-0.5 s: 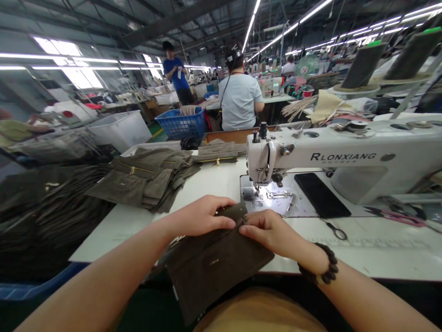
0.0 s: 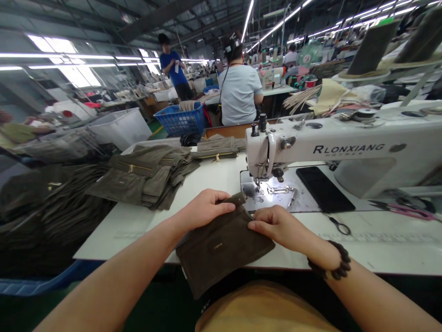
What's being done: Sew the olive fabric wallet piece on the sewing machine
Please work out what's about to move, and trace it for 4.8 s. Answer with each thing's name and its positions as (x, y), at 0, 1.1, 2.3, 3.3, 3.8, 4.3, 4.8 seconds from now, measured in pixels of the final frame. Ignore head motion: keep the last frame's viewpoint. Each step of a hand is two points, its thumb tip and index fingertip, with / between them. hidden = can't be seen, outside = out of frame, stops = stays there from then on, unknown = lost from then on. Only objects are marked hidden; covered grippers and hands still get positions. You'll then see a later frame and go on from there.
olive fabric wallet piece: (221, 245) (218, 241) (223, 231) (239, 210) (239, 208) stops
left hand: (235, 207)/(235, 211) (240, 205)/(236, 212) (243, 195)/(241, 200) (253, 180)/(257, 181) stops
right hand: (249, 226)/(266, 236) (252, 233)/(254, 226) (260, 223)/(258, 226) (268, 207)/(265, 210) (266, 208)/(259, 207) (265, 207)/(259, 207) (265, 204)/(259, 203)

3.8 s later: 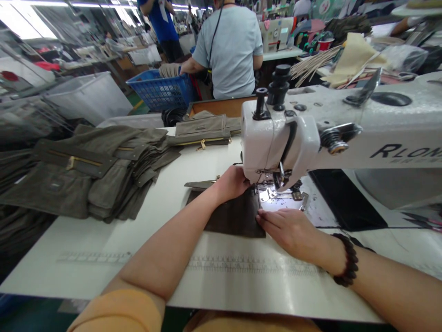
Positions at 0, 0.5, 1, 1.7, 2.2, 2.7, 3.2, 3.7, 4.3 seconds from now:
olive fabric wallet piece: (230, 212) (229, 213) (229, 209) (217, 197) (214, 194) (217, 196) (218, 196) (218, 197) (218, 187)
left hand: (249, 181)/(253, 181) (249, 180)/(253, 181) (248, 178)/(254, 178) (253, 226)/(254, 211) (244, 200)/(249, 203) (254, 218)/(261, 216) (257, 223)/(260, 221) (258, 224)/(261, 221) (253, 216)/(257, 213)
right hand: (267, 226)/(256, 221) (265, 224)/(256, 220) (265, 219)/(256, 214) (286, 223)/(287, 218) (267, 220)/(266, 216) (263, 225)/(268, 227) (265, 233)/(271, 230) (270, 228)/(267, 223) (266, 225)/(262, 214)

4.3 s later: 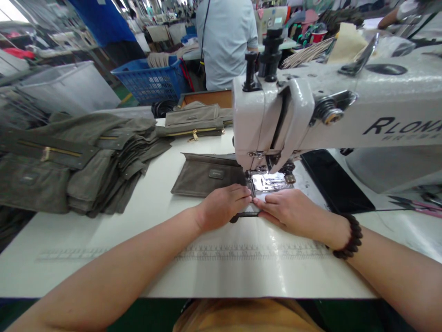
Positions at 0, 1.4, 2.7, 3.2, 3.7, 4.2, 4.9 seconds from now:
olive fabric wallet piece: (211, 176) (212, 161) (230, 228) (232, 237) (232, 240) (232, 238) (232, 234)
left hand: (247, 204)/(251, 201) (232, 180)/(235, 171) (233, 277)/(249, 259) (250, 297)/(261, 279) (260, 316)/(266, 290) (256, 314)/(264, 288) (247, 299)/(258, 284)
right hand: (260, 213)/(256, 203) (260, 211)/(255, 196) (271, 301)/(260, 288) (288, 318)/(276, 312) (290, 320)/(281, 321) (291, 310)/(279, 302) (285, 302)/(280, 308)

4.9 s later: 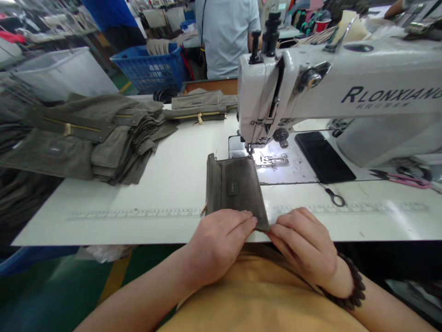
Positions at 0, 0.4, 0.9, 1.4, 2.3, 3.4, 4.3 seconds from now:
olive fabric wallet piece: (235, 189) (233, 192) (232, 192) (234, 192) (233, 187) (229, 148) (224, 136)
left hand: (246, 230)/(255, 221) (252, 233)/(256, 225) (248, 229)/(255, 223) (256, 238)/(259, 228) (246, 236)/(256, 224) (241, 178)/(247, 175) (239, 161)/(244, 158)
right hand: (274, 233)/(270, 233) (272, 232)/(270, 234) (274, 235)/(266, 237) (274, 232)/(270, 240) (270, 235)/(267, 243) (258, 178)/(257, 184) (255, 173)/(253, 172)

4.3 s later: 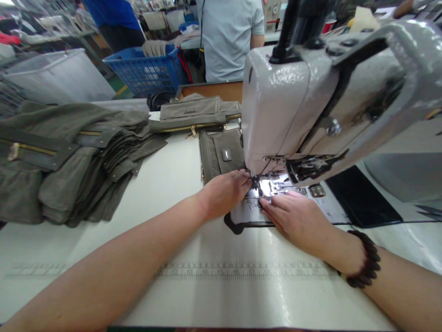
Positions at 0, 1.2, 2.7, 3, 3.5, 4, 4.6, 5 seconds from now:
olive fabric wallet piece: (224, 156) (220, 224) (213, 182) (211, 187) (212, 182) (212, 176) stops
left hand: (243, 189)/(250, 184) (237, 261)/(244, 229) (242, 196)/(253, 193) (247, 210)/(255, 202) (247, 208)/(253, 198) (248, 200)/(253, 192) (248, 197)/(254, 190) (246, 202)/(251, 195)
right hand: (265, 210)/(262, 204) (269, 267)/(269, 231) (275, 204)/(270, 182) (279, 217)/(271, 206) (278, 206)/(268, 201) (277, 201)/(264, 193) (278, 201)/(263, 191) (277, 202)/(264, 196)

